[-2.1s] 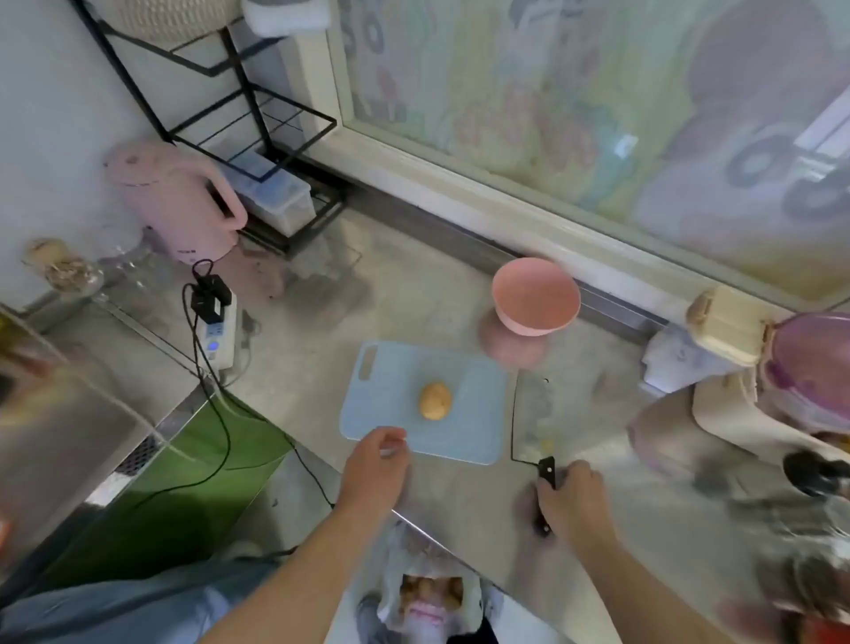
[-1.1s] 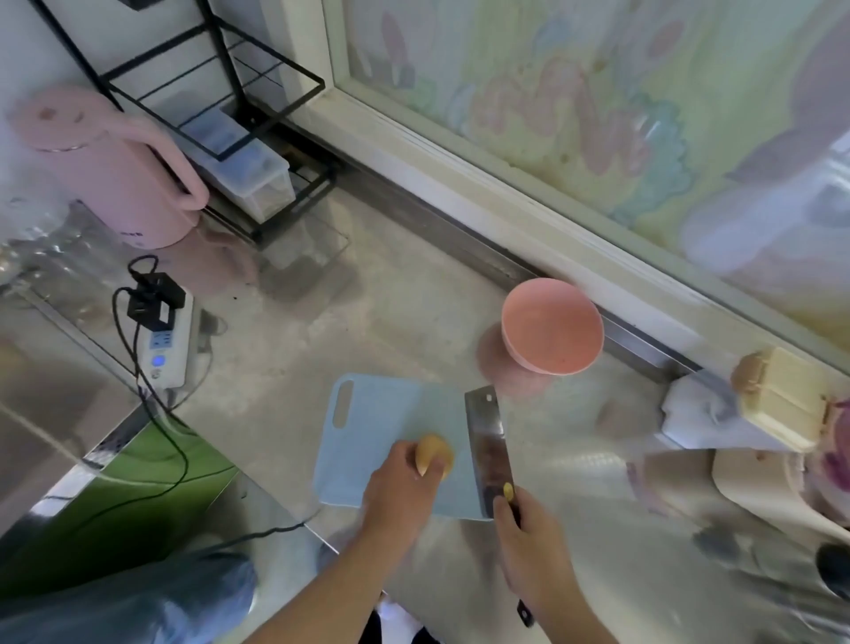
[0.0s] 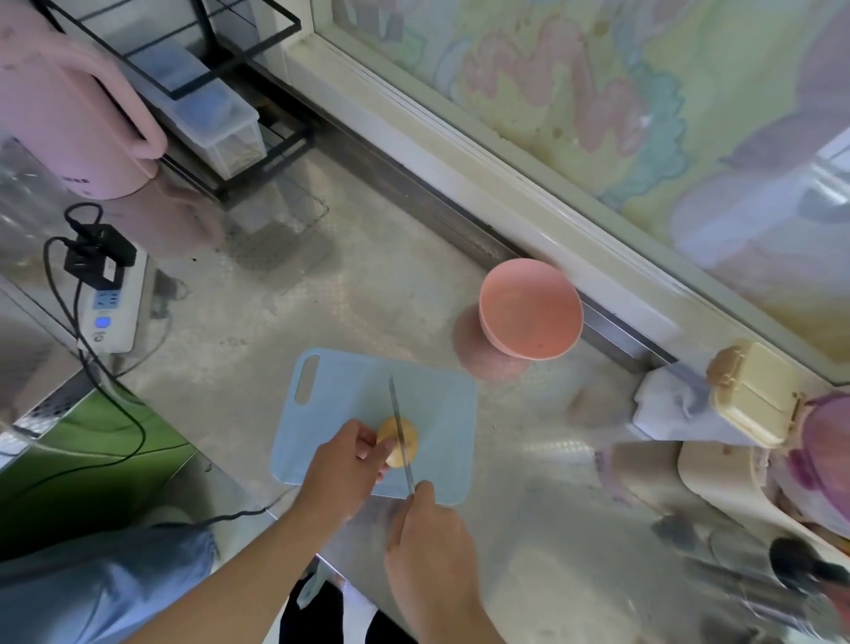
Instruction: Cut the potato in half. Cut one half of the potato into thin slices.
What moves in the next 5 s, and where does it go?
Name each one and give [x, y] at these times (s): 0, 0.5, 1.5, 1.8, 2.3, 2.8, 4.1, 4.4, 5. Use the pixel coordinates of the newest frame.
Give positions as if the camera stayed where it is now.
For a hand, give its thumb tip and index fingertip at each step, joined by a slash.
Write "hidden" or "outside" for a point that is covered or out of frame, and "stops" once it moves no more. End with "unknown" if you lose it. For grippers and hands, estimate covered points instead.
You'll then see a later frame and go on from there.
steel cleaver with black handle: [401, 437] [401, 440] [402, 436] [399, 422] [396, 417] [407, 424] [456, 421] [443, 419] [438, 422]
yellow potato: [397, 441] [397, 442] [396, 441] [396, 441] [408, 437] [428, 439] [418, 429] [414, 430] [415, 440]
potato half: hidden hidden hidden hidden [387, 445] [339, 396] stops
left hand: [390, 442]/[378, 450] [389, 442]/[377, 451] [388, 441]/[381, 439] [389, 442]/[380, 441] [390, 445]/[384, 436] [373, 441]/[363, 427] [434, 441]/[419, 415] [416, 423]/[406, 420] [417, 439]/[411, 413]
right hand: [411, 507]/[410, 503] [407, 508]/[408, 510] [411, 509]/[408, 508] [409, 494]/[404, 487] [403, 485]/[402, 470] [416, 478]/[416, 497] [465, 471]/[460, 492] [453, 470]/[450, 491] [450, 479]/[449, 498]

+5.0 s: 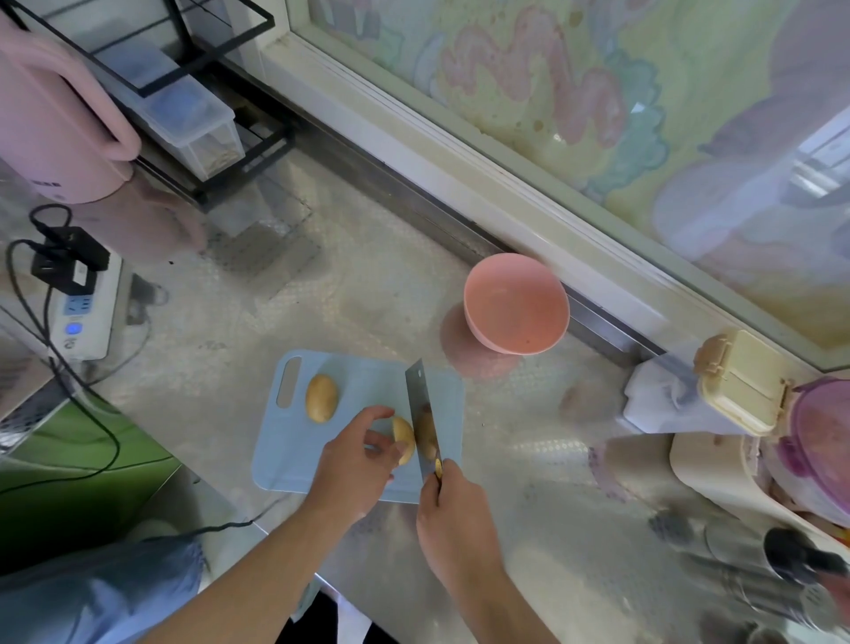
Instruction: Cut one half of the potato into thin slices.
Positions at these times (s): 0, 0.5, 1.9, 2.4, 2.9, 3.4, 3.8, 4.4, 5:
left hand: [403, 439]/[396, 413] [402, 437]/[397, 415] [398, 440]/[390, 439] [397, 441]/[391, 439] [389, 429]/[385, 443] [396, 436]/[387, 447] stops
right hand: [437, 479]/[436, 499] [432, 488]/[427, 502] [415, 498]/[413, 498] [425, 493]/[422, 498] [421, 493]/[417, 495] [426, 496]/[424, 498] [425, 492]/[421, 497] [423, 498]/[419, 502] [426, 488]/[425, 497]

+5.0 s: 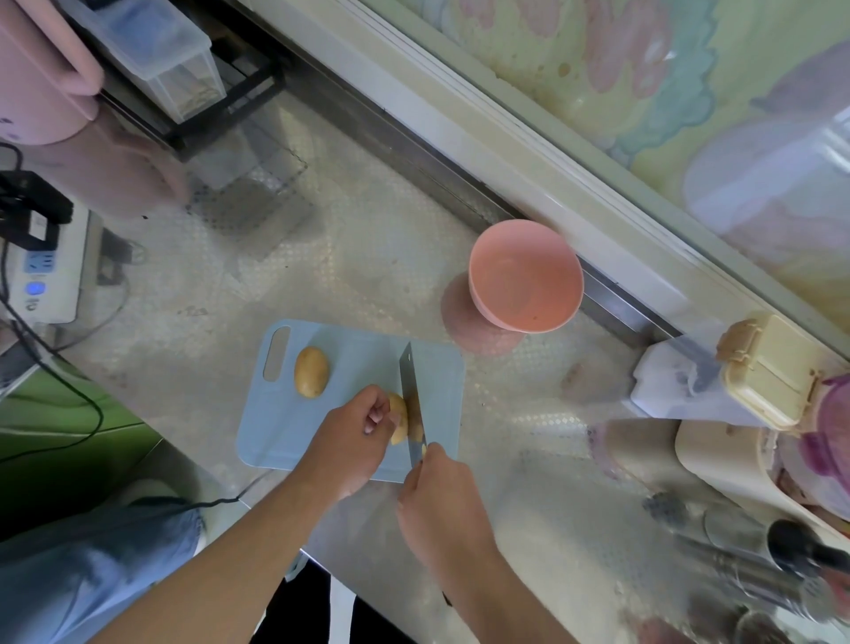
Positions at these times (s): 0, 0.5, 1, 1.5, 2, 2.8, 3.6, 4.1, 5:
steel cleaver with black handle: [413, 404] [434, 393] [412, 396] [410, 404] [409, 407] [412, 389] [405, 397] [406, 424] [411, 396]
right hand: [421, 472]/[420, 482] [438, 450]/[434, 465] [419, 462]/[416, 475] [415, 481]/[411, 489] [417, 483]/[412, 487] [417, 455]/[415, 473] [413, 473]/[407, 472] [404, 499]/[401, 504] [417, 461]/[413, 476]

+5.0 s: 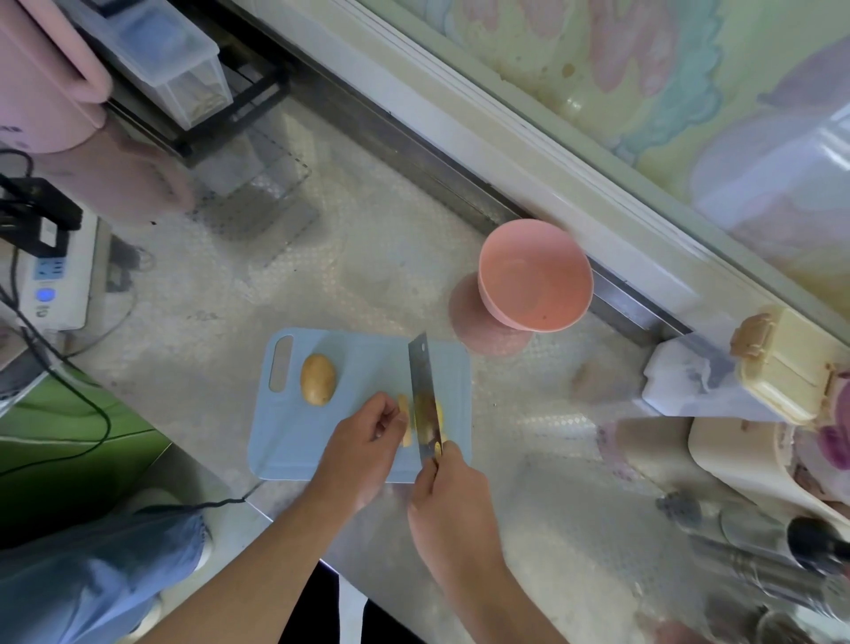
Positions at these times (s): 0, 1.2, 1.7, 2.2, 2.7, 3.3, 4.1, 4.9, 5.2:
steel cleaver with black handle: [425, 397] [414, 401] [412, 407] [414, 431] [413, 419] [408, 420] [458, 407] [425, 424] [431, 420]
yellow potato: [404, 420] [403, 421] [403, 422] [402, 420] [401, 421] [399, 421] [397, 407] [405, 410] [387, 414]
left hand: [399, 415]/[394, 430] [401, 415]/[400, 433] [400, 417]/[399, 436] [399, 416]/[398, 433] [398, 413]/[398, 430] [390, 419]/[388, 435] [393, 411]/[390, 426] [412, 418]/[408, 409] [375, 417]/[382, 414]
right hand: [432, 462]/[429, 477] [422, 473]/[417, 478] [415, 489]/[413, 482] [413, 511]/[413, 505] [421, 498]/[414, 501] [416, 496]/[413, 491] [464, 475]/[464, 494] [440, 488]/[441, 510] [445, 484]/[449, 508]

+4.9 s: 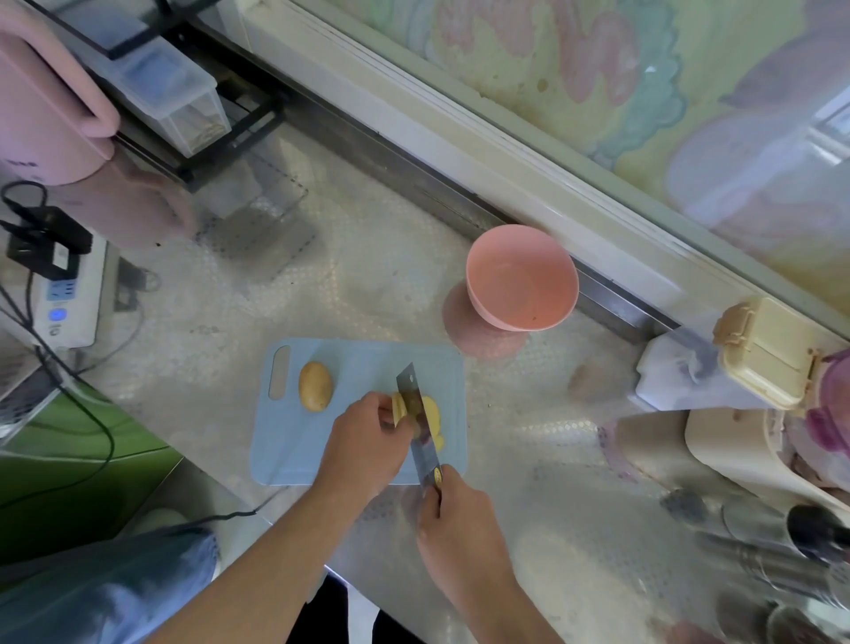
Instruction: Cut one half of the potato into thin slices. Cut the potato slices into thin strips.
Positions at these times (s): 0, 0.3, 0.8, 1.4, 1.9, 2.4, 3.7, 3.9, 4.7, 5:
steel cleaver with black handle: [418, 424] [424, 419] [412, 425] [412, 423] [457, 406] [475, 400] [452, 396] [463, 397] [451, 395] [420, 396]
yellow potato: [400, 412] [382, 417] [383, 421] [382, 423] hidden hidden [384, 421] [384, 408] [382, 419] [381, 420]
thin potato slices: [430, 418] [430, 418] [430, 418] [430, 418] [430, 418] hidden [393, 421] stops
left hand: [406, 419]/[402, 411] [371, 420]/[378, 417] [366, 426]/[367, 413] [385, 442]/[384, 404] [410, 423]/[403, 378] [417, 421]/[413, 392] [385, 434]/[384, 387] [406, 448]/[410, 398] [373, 414]/[371, 415] [376, 417]/[370, 423]
right hand: [435, 485]/[436, 506] [440, 481]/[444, 504] [430, 487]/[432, 508] [431, 486]/[431, 507] [469, 469]/[467, 489] [483, 463]/[479, 481] [463, 454]/[462, 476] [472, 456]/[472, 475] [463, 452]/[463, 474] [434, 454]/[436, 473]

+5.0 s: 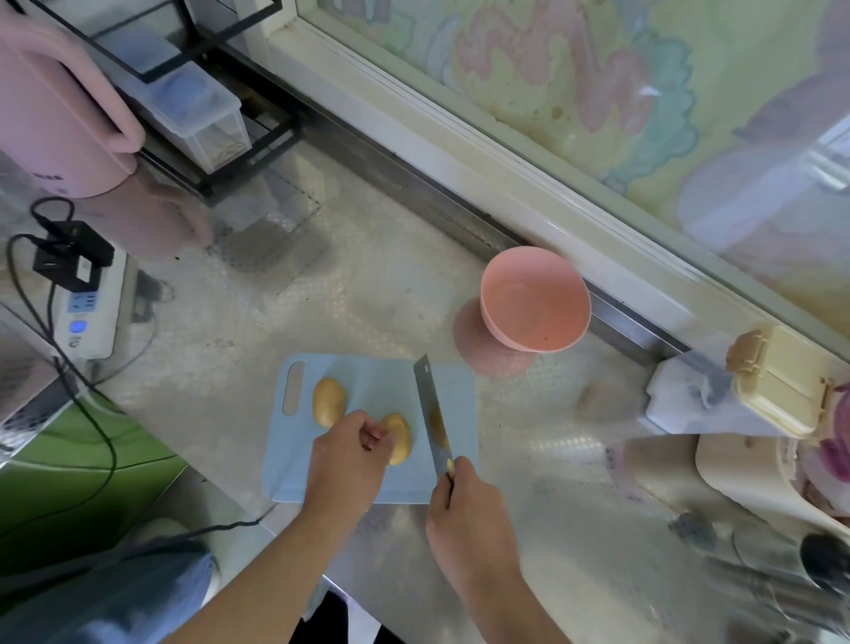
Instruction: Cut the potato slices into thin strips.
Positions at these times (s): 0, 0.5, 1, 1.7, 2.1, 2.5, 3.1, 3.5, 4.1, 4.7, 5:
steel cleaver with black handle: [434, 416] [438, 421] [416, 424] [422, 425] [424, 429] [417, 427] [409, 425] stops
left hand: [389, 436]/[384, 441] [391, 437]/[389, 419] [406, 462]/[400, 416] [400, 454]/[402, 414] [394, 435]/[392, 412] [394, 435]/[393, 425] [392, 436]/[393, 427] [391, 437]/[393, 428] [392, 438]/[392, 428] [391, 436]/[394, 429] [379, 429]/[377, 411]
right hand: [448, 475]/[450, 495] [445, 481]/[442, 479] [430, 488]/[432, 509] [435, 493]/[437, 513] [437, 495]/[438, 512] [428, 497]/[428, 512] [420, 503]/[415, 499] [404, 499]/[410, 496] [416, 502]/[410, 493] stops

